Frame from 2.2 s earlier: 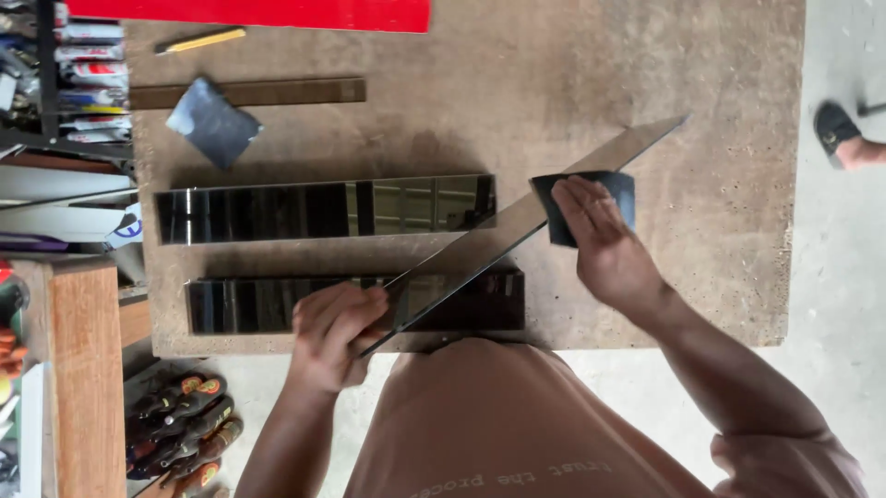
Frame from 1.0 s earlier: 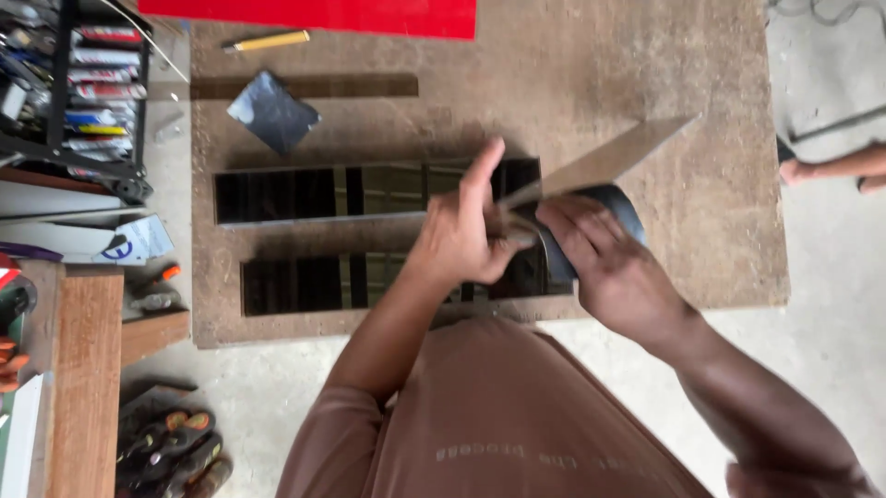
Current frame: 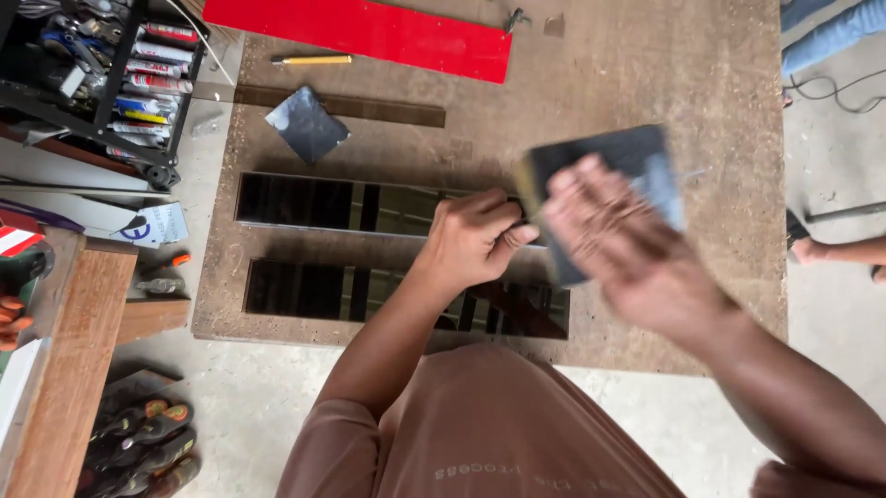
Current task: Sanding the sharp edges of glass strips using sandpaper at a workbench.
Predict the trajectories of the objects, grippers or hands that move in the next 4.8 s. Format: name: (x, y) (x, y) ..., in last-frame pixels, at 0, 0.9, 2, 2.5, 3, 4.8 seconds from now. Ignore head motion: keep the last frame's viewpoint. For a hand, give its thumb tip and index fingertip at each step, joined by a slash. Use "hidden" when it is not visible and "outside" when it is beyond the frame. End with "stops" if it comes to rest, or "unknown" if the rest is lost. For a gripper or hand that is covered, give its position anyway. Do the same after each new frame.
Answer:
tinted glass strip: (532, 221) (622, 174) (591, 197) (576, 200) (574, 194) (511, 200)
folded gray sandpaper: (604, 201) (546, 205) (701, 197) (660, 198) (740, 169) (655, 161)
left hand: (520, 223)/(499, 227) (469, 209)/(459, 213) (461, 233)/(447, 228) (450, 224)/(430, 221) (429, 214)/(416, 216) (365, 206)/(370, 215)
right hand: (602, 222)/(555, 195) (547, 220)/(519, 175) (691, 195)/(698, 164) (708, 190)/(705, 195) (746, 194)/(751, 147) (710, 160)/(701, 128)

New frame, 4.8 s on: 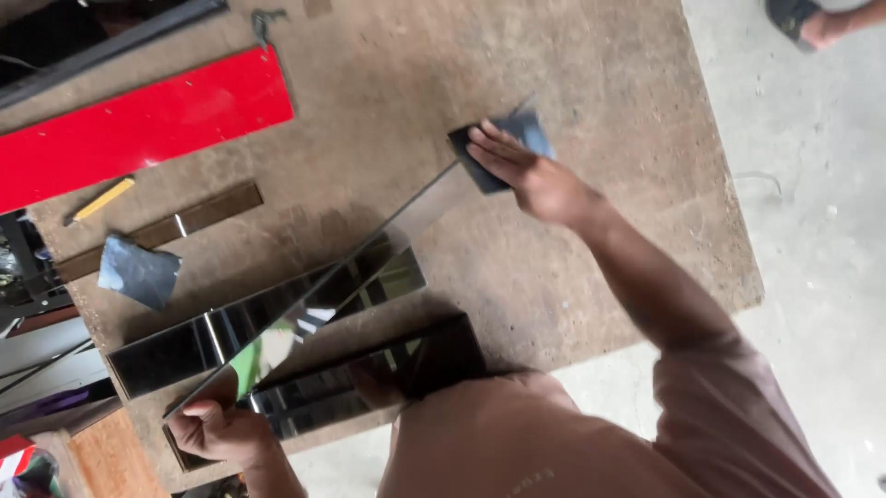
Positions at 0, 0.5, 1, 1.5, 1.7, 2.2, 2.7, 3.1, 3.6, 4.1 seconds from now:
tinted glass strip: (371, 263) (372, 277) (365, 303) (321, 317) (320, 311) (326, 281) (303, 302) (297, 317) (343, 260) (315, 296)
folded gray sandpaper: (501, 152) (484, 277) (468, 306) (468, 306) (468, 306) (480, 275) (270, 409) (167, 483) (212, 434) (353, 232)
left hand: (190, 394)/(203, 397) (221, 412)/(248, 413) (208, 441)/(270, 418) (227, 472)/(219, 418) (217, 448)/(242, 402) (203, 432)/(223, 400) (239, 399)/(242, 399) (244, 386)/(253, 415) (265, 382)/(264, 369) (254, 412)/(236, 389)
right hand: (555, 136)/(523, 107) (419, 308)/(395, 285) (367, 325)/(345, 315) (355, 292)/(344, 297) (376, 274)/(357, 268) (481, 293)/(503, 233) (316, 394)/(274, 409) (203, 462)/(109, 474) (226, 407)/(166, 401) (369, 241)/(321, 225)

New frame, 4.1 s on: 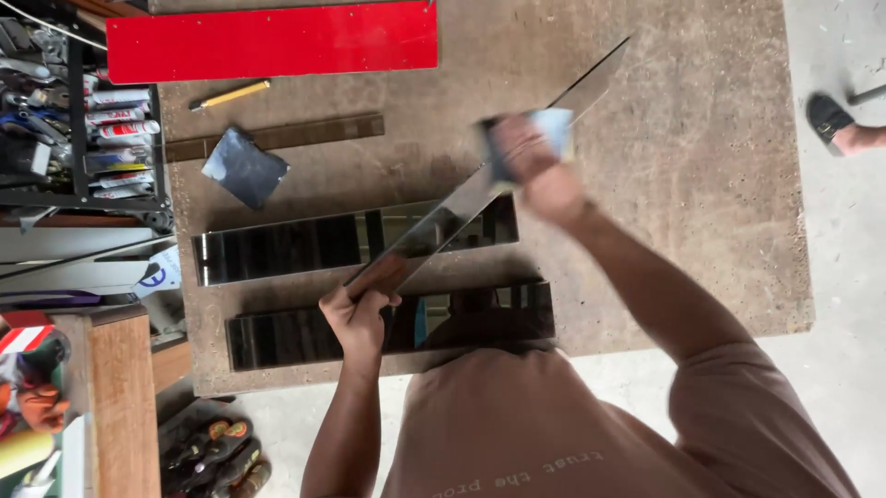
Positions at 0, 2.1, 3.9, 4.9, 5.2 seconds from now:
tinted glass strip: (478, 191) (470, 182) (494, 197) (504, 206) (490, 230)
folded gray sandpaper: (526, 144) (694, 22) (644, 110) (499, 292) (471, 335)
left hand: (384, 289)/(384, 257) (331, 288)/(330, 284) (361, 286)/(358, 265) (411, 287)/(412, 229) (401, 298)/(404, 230)
right hand: (522, 163)/(495, 133) (674, 56)/(668, 8) (660, 110)/(638, 83) (512, 330)/(454, 278) (505, 341)/(437, 300)

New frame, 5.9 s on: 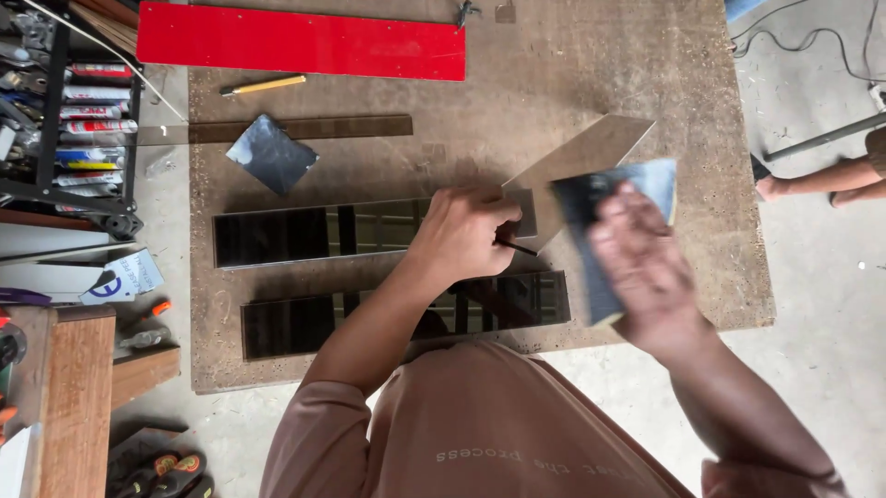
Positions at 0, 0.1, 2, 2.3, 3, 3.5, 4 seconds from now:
tinted glass strip: (561, 169) (582, 149) (541, 168) (532, 175) (511, 163) (492, 195) (415, 314)
folded gray sandpaper: (613, 235) (564, 219) (640, 118) (633, 130) (668, 153) stops
left hand: (497, 232)/(513, 222) (507, 226)/(505, 231) (433, 241)/(427, 238) (425, 258)/(425, 248) (401, 247)/(399, 236) (300, 249)/(312, 243) (243, 294)/(254, 300)
right hand: (613, 272)/(573, 239) (588, 242)/(552, 223) (623, 128)/(627, 110) (639, 126)/(646, 111) (614, 105)/(617, 90) (633, 150)/(641, 156) (572, 290)/(577, 301)

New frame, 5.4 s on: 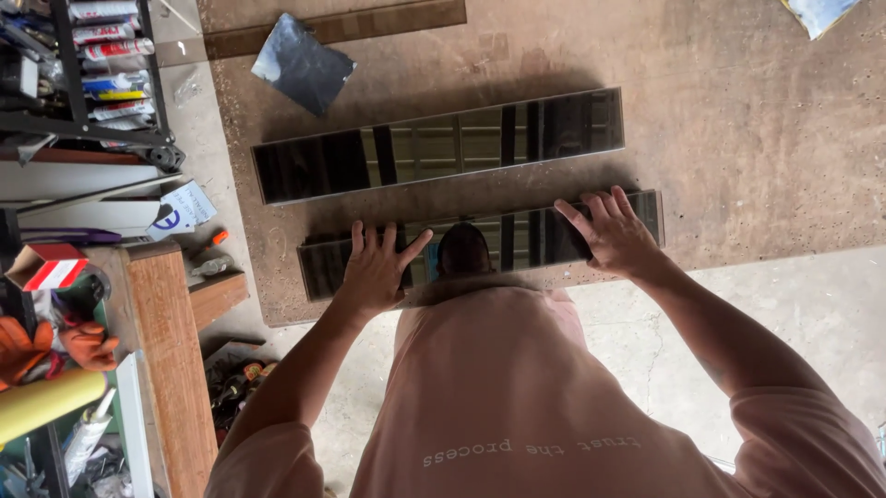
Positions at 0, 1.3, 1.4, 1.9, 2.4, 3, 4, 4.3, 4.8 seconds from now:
tinted glass strip: (482, 245) (474, 242) (471, 243) (494, 236) (479, 210) (444, 146) (435, 142) (434, 154) (426, 147)
left hand: (398, 297)/(430, 232) (314, 248)/(288, 235) (324, 248)/(307, 231) (396, 216)/(393, 206) (375, 191)/(372, 185) (362, 121)/(354, 110) (361, 189)/(368, 124) (248, 159)/(242, 151) (255, 145)/(238, 143)
right hand: (593, 260)/(560, 199) (654, 209)/(658, 210) (654, 209)/(657, 215) (678, 195)/(669, 212) (670, 154)/(660, 176) (634, 91)/(624, 113) (557, 166)/(535, 82) (635, 81)/(644, 88) (597, 90)/(615, 95)

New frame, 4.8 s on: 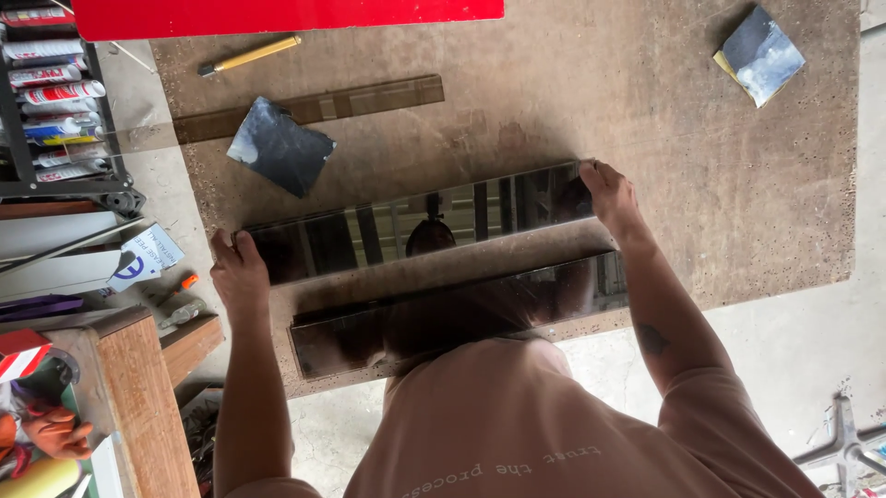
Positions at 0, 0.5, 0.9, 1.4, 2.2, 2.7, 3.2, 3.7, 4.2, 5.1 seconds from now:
tinted glass strip: (415, 224) (427, 226) (430, 214) stops
folded gray sandpaper: (759, 55) (759, 55) (759, 55) (759, 55) (759, 55) (759, 55) (759, 55) (759, 55) (759, 55) (793, 83)
tinted glass strip: (460, 315) (460, 315) (460, 315) (483, 304) (506, 294) (526, 311) (536, 305) (569, 213) (558, 192) (589, 198)
left hand: (241, 233)/(222, 230) (301, 283)/(317, 222) (301, 283)/(311, 217) (285, 324)/(266, 317) (280, 339)/(247, 333) (315, 352)/(291, 331) (299, 321)/(317, 306) (407, 278)/(424, 274) (468, 308)/(477, 298) (508, 293)/(507, 284)
right hand: (577, 166)/(592, 163) (574, 226)/(538, 159) (581, 230)/(548, 171) (608, 267)/(638, 243) (680, 274)/(690, 263) (716, 255)/(698, 273) (758, 268)/(744, 278) (811, 122)/(795, 150) (730, 34)/(722, 59) (776, 131)/(810, 112)

